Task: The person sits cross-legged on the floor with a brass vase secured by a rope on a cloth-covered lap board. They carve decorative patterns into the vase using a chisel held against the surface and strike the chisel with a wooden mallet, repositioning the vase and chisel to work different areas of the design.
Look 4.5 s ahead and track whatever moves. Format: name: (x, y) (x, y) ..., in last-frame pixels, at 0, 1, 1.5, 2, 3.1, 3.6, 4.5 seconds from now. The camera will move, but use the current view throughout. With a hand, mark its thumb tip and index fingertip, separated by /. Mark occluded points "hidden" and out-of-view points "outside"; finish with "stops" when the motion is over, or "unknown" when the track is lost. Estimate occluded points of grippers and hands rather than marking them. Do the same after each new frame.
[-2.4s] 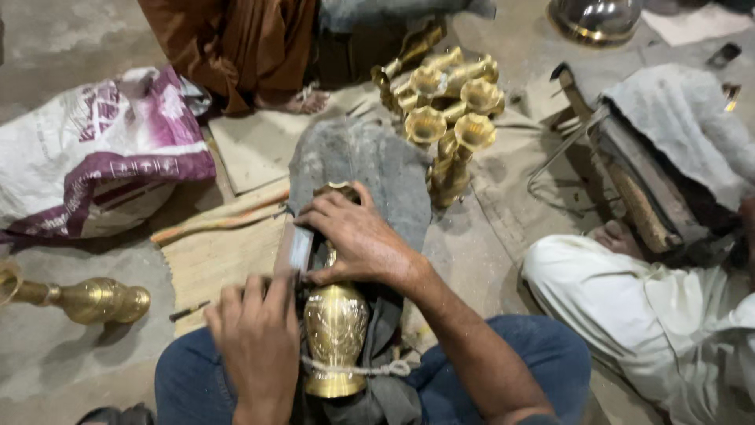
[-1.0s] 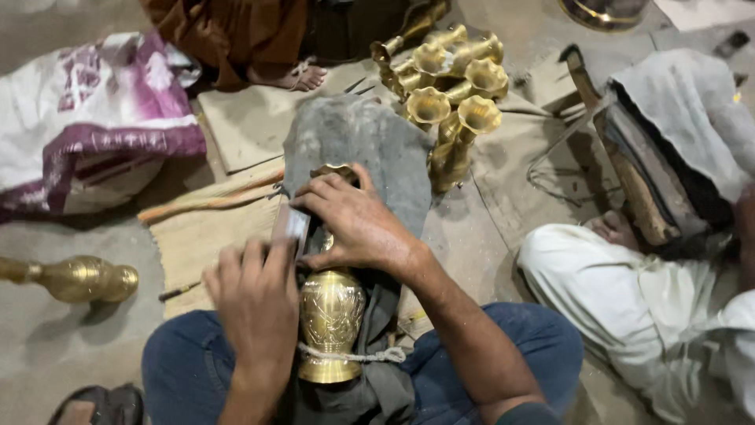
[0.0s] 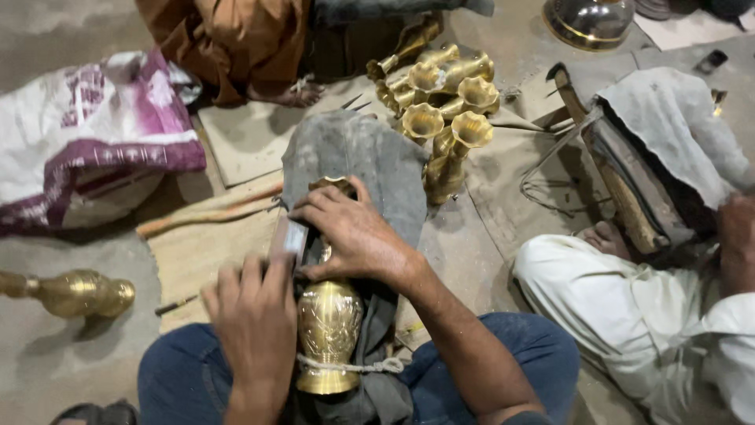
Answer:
left hand: (287, 277)/(279, 259) (289, 273)/(287, 253) (277, 268)/(275, 257) (284, 282)/(280, 260) (286, 277)/(287, 254) (283, 280)/(284, 257) (291, 249)/(287, 236)

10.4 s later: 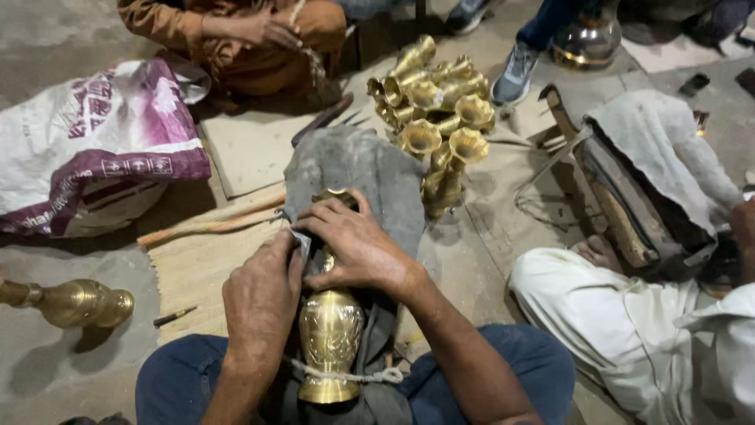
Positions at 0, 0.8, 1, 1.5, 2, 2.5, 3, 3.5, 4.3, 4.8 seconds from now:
rectangular sharpening stone: (298, 244) (293, 249) (297, 243) (291, 250) (297, 245) (293, 249) (299, 245) (293, 250) (254, 310) hidden
small metal chisel: hidden hidden hidden hidden hidden hidden hidden (270, 258) (222, 287) (284, 314)
left hand: (297, 265)/(285, 243) (295, 273)/(284, 255) (295, 263)/(285, 241) (293, 276)/(280, 237) (293, 265)/(281, 255) (297, 270)/(286, 257) (296, 251)/(288, 229) (311, 267)/(270, 259) (233, 282)/(230, 268) (271, 320)/(273, 302)
right hand: (308, 285)/(296, 225) (307, 284)/(297, 224) (306, 284)/(295, 224) (305, 284)/(296, 224) (303, 288)/(293, 225) (305, 286)/(295, 225) (308, 289)/(297, 225) (319, 270)/(300, 206) outside outside/(428, 408)

